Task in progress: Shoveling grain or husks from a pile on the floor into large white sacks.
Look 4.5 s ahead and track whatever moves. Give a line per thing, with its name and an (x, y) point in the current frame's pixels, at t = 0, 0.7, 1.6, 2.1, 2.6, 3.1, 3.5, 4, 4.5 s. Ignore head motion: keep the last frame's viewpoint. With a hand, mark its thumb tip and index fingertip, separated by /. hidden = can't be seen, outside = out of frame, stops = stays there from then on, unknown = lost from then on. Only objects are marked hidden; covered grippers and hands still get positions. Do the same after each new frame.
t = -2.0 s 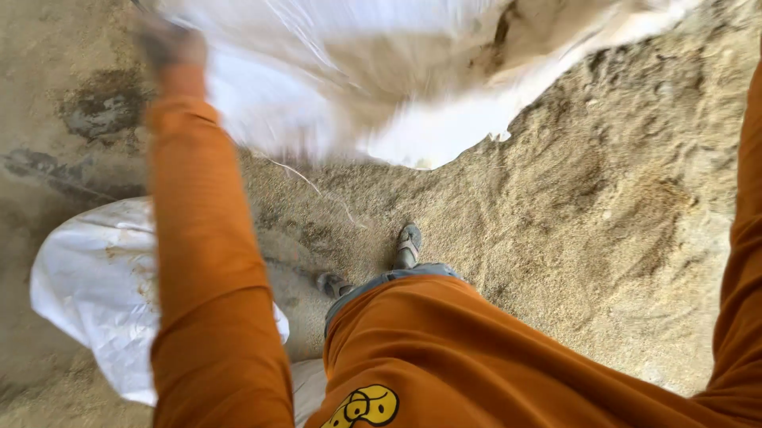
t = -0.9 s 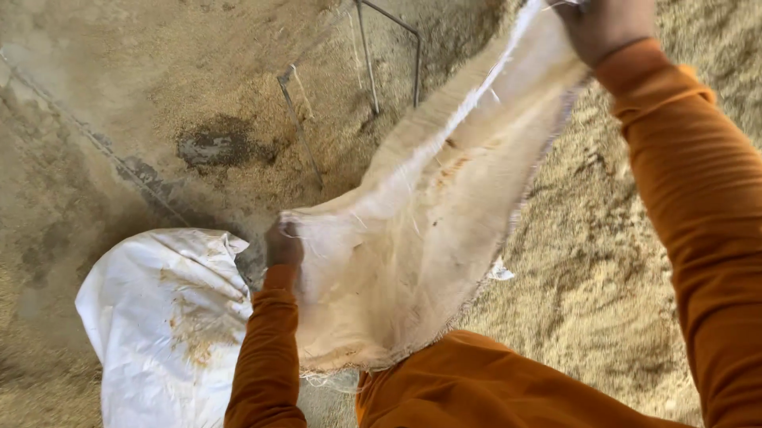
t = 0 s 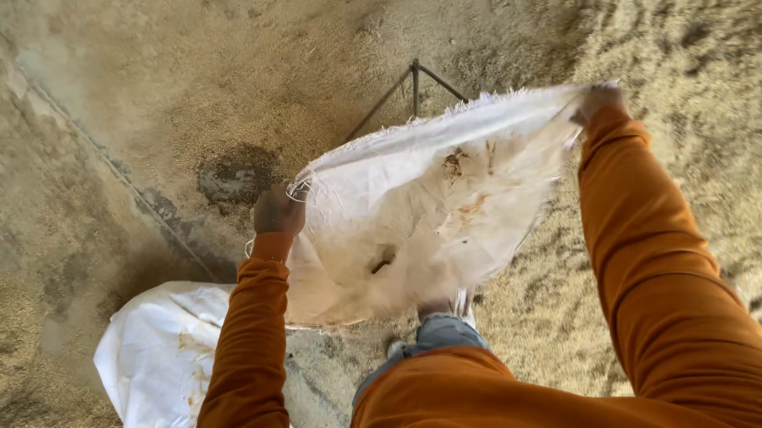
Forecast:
white woven sack with frayed rim: (417, 214) (425, 235) (408, 230) (405, 215) (430, 226) (497, 231) (454, 209) (477, 208) (476, 200)
left hand: (306, 183)/(297, 195) (295, 251)/(286, 261) (338, 303)/(327, 288) (346, 321)/(329, 301) (349, 242)/(308, 225) (348, 225)/(337, 217) (335, 181)/(312, 161) (358, 246)/(348, 240) (365, 252)/(335, 229)
right hand: (574, 123)/(590, 114) (483, 121)/(499, 133) (499, 197)/(502, 196) (510, 222)/(499, 222) (507, 196)/(553, 146) (609, 188)/(622, 187) (529, 99)/(542, 86) (562, 170)/(571, 164) (604, 168)/(623, 152)

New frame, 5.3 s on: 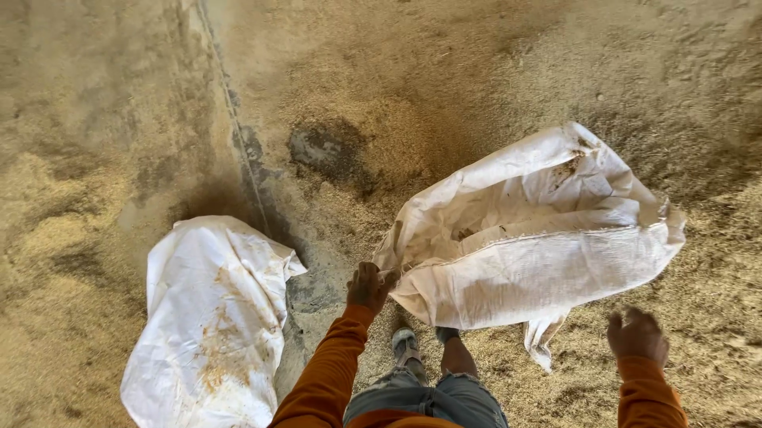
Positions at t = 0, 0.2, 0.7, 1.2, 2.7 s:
white woven sack with frayed rim: (536, 238) (527, 237) (519, 240) (513, 251) (533, 130)
left hand: (396, 274)/(375, 271) (392, 284)/(372, 280) (386, 313)/(381, 301) (450, 319)/(449, 305) (242, 365)/(245, 360)
right hand: (613, 308)/(625, 311) (597, 236)/(616, 231) (574, 298)/(589, 309) (524, 277)/(523, 277) outside

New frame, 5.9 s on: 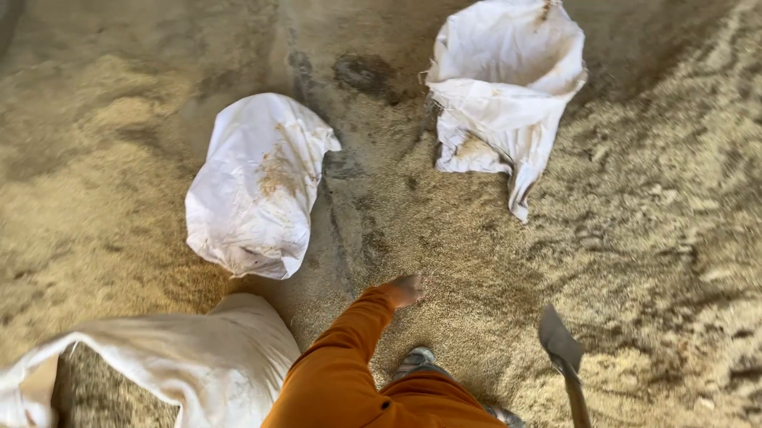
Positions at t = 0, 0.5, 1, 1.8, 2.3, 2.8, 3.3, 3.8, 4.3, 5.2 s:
shovel with wooden handle: hidden hidden (562, 371) outside outside outside outside outside (711, 410) (583, 323)
left hand: (425, 293)/(420, 286) (323, 380)/(307, 383) (386, 309)/(381, 310) outside outside outside outside outside outside (607, 316)/(602, 308)

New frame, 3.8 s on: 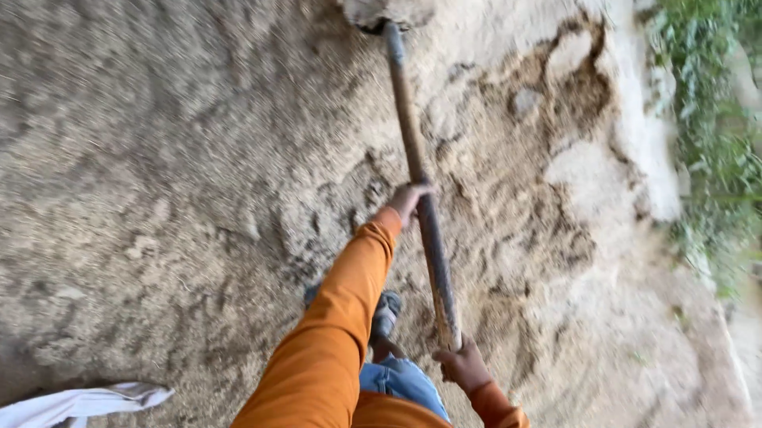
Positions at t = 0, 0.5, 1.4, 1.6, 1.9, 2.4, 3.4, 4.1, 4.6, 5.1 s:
shovel with wooden handle: (417, 160) (382, 272) (226, 399) outside outside outside outside (295, 370) (377, 216) (364, 164)
left hand: (437, 189)/(436, 191) (403, 258)/(399, 272) (193, 413)/(199, 394) outside outside outside outside (315, 366)/(315, 371) (326, 363)/(330, 357) outside
right hand: (438, 354)/(451, 353) (518, 404)/(518, 394) (445, 351)/(437, 320) (356, 423)/(357, 384) (281, 362)/(282, 340) outside (287, 362)/(280, 322) outside (381, 388)/(391, 367) (312, 224)/(316, 221)

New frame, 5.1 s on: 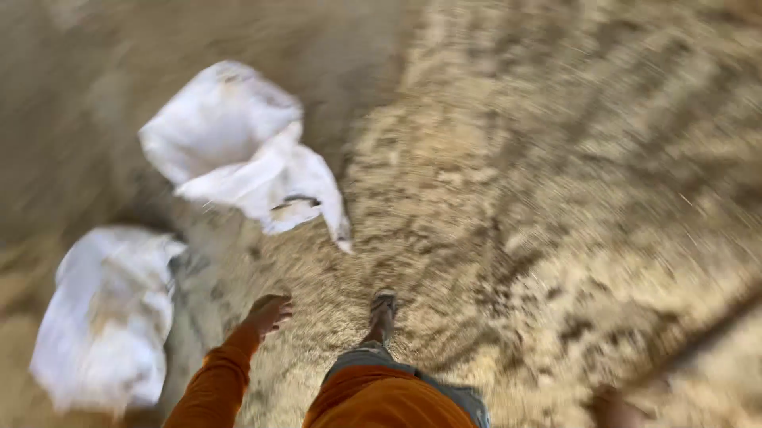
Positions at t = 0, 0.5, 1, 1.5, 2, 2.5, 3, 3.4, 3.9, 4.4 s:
shovel with wooden handle: (708, 333) (653, 320) (651, 379) (531, 358) (531, 325) (469, 282) (333, 233) (268, 214) (305, 240) (539, 280)
left hand: (290, 295)/(291, 300) (286, 314)/(285, 315) (383, 364)/(380, 358) (561, 336)/(549, 347) (551, 306)/(538, 307) (479, 250)/(472, 253) (328, 195)/(335, 195) (240, 187)/(247, 193) (276, 218)/(279, 222) (558, 301)/(551, 299)
right hand: (591, 311)/(591, 311) (588, 337)/(586, 345) outside outside outside outside (505, 425)/(514, 426) (408, 279)/(424, 308) (513, 377)/(517, 380) outside

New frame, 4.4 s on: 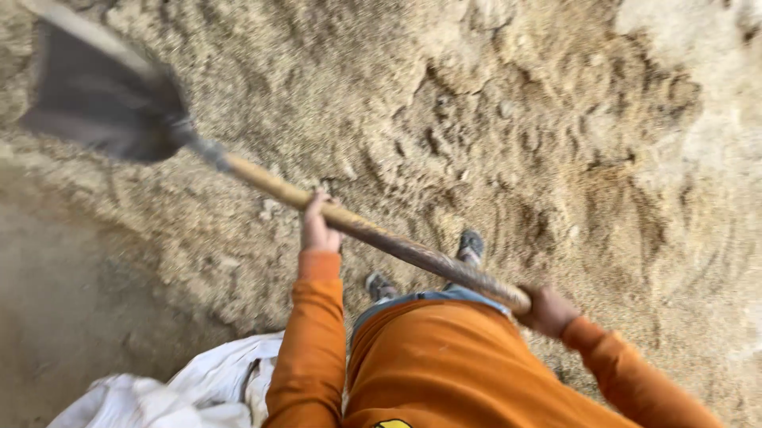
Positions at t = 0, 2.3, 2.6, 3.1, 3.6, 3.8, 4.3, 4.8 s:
shovel with wooden handle: (304, 202) outside (446, 56) outside (446, 4) outside (415, 9) (427, 125)
left hand: (323, 193)/(323, 195) (309, 270)/(310, 277) (443, 192)/(432, 175) outside (504, 89)/(494, 82) outside (459, 106)/(456, 115) (442, 105)/(436, 116)
right hand: (513, 311)/(514, 288) (458, 138)/(465, 134) (468, 239)/(474, 221) (481, 56)/(480, 62) unknown

